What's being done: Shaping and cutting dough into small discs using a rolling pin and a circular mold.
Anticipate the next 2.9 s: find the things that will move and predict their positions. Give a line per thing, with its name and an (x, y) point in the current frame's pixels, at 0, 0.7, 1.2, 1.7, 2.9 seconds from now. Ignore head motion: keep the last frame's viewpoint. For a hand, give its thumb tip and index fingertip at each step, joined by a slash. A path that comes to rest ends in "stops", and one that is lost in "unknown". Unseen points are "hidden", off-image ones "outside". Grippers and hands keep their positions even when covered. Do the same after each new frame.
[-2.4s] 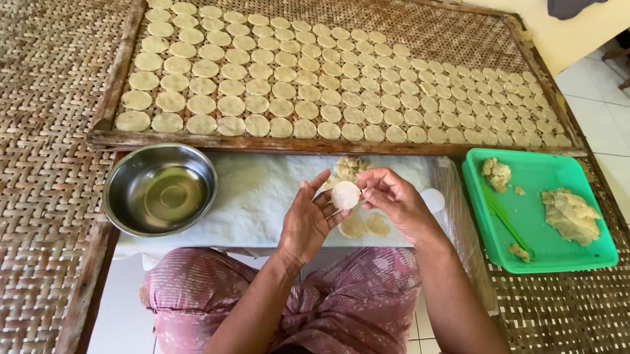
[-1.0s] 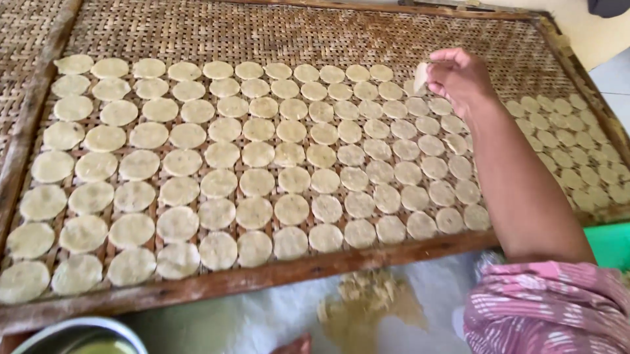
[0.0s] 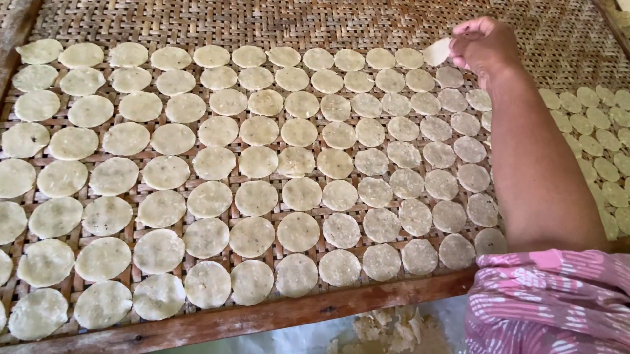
round dough disc: (438, 52) (436, 58) (420, 59) stops
right hand: (454, 42)/(455, 31) (459, 75)/(450, 58) (524, 181)/(544, 164) outside outside

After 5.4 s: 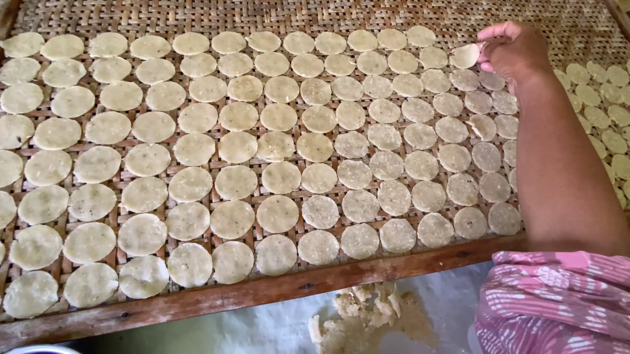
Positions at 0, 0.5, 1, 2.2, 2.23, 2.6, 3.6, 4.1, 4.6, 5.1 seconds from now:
round dough disc: (465, 56) (463, 55) (458, 68) stops
round dough disc: hidden hidden hidden hidden hidden outside (461, 31) (461, 36) (451, 44) (440, 52)
right hand: (485, 49)/(480, 39) (477, 48)/(474, 36) (484, 69)/(476, 58) outside outside outside (480, 31)/(486, 15) (481, 32)/(485, 20) (471, 56)/(463, 45) outside/(381, 348)

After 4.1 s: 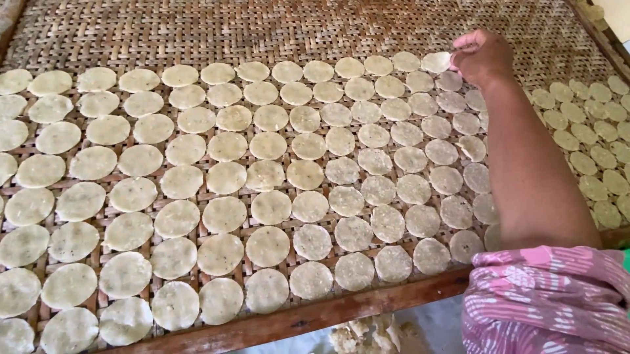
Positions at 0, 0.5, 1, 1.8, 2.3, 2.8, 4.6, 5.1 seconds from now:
round dough disc: (437, 62) (426, 71) (414, 80) stops
round dough disc: outside outside outside outside outside outside (452, 84) (456, 84)
right hand: (454, 59)/(456, 48) (446, 80)/(438, 70) outside outside outside outside (468, 79)/(469, 66) (469, 83)/(471, 71)

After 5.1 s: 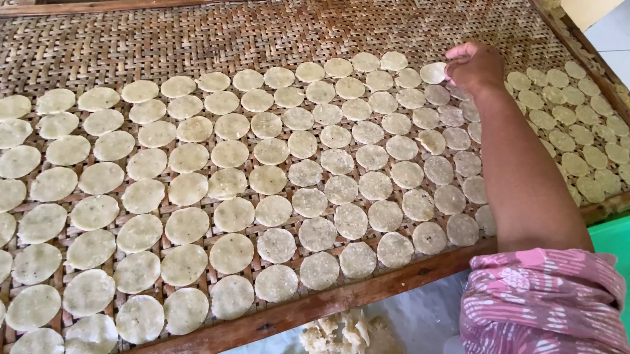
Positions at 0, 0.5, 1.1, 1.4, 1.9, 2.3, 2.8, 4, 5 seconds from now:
round dough disc: (434, 73) (422, 90) stops
lump of dough scraps: (342, 334) (342, 334) (342, 334) (342, 334) (337, 348) outside (337, 339) outside outside
right hand: (446, 71)/(448, 58) (433, 83)/(430, 71) (380, 331)/(364, 311) (383, 331)/(364, 310) outside/(377, 346) (391, 353)/(378, 341) (377, 328)/(355, 305) outside/(374, 347) outside/(342, 352)

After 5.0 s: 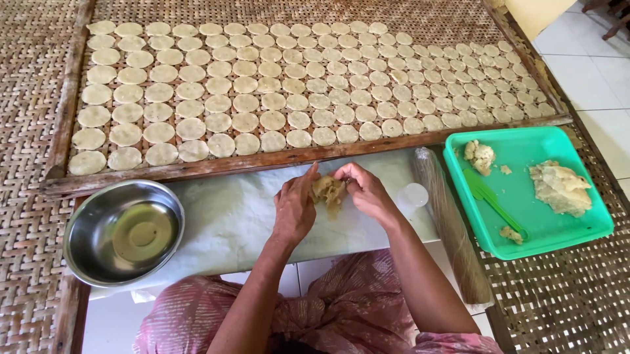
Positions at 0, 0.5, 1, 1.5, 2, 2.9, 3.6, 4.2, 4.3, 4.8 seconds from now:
plastic-wrapped wooden rolling pin: (452, 227) (452, 227) (452, 227) (449, 218) (446, 221) (347, 184) (341, 179) (349, 193) (348, 199) (351, 202)
left hand: (304, 199)/(314, 166) (301, 197)/(302, 171) (322, 210)/(320, 188) (308, 221)/(295, 193) (304, 226)/(289, 191) (309, 167)/(309, 134) (297, 155)/(304, 115) (318, 191)/(311, 156) (320, 199)/(308, 166) (324, 192)/(314, 156)
right hand: (351, 185)/(338, 178) (342, 196)/(334, 190) (423, 219)/(424, 209) (431, 209)/(437, 193) (437, 252)/(465, 212) (349, 174)/(349, 164) (344, 156)/(344, 126) (358, 180)/(351, 148) (360, 185)/(355, 155) (363, 186)/(363, 161)

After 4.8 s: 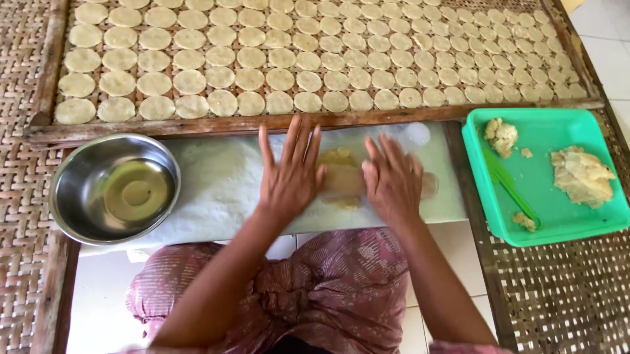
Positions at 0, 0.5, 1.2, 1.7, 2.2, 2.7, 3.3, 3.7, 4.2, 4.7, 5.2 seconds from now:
plastic-wrapped wooden rolling pin: (352, 182) (353, 163) (347, 182) (353, 212) (349, 160) (348, 191) (354, 197) (355, 196) (354, 199) (350, 195) (348, 192)
left hand: (325, 169)/(318, 129) (320, 134)/(324, 91) (315, 178)/(301, 142) (323, 231)/(306, 191) (317, 135)/(312, 94) (320, 196)/(304, 156) (309, 160)/(311, 156) (306, 159)/(307, 156) (236, 198)/(244, 190) (237, 215)/(244, 190) (211, 218)/(206, 211)
right hand: (367, 166)/(370, 139) (365, 138)/(366, 104) (365, 168)/(368, 132) (368, 223)/(382, 187) (365, 130)/(365, 99) (360, 182)/(366, 147) (363, 196)/(369, 161) (363, 197)/(369, 162) (364, 198)/(369, 164) (361, 189)/(363, 158) (363, 174)/(363, 150)

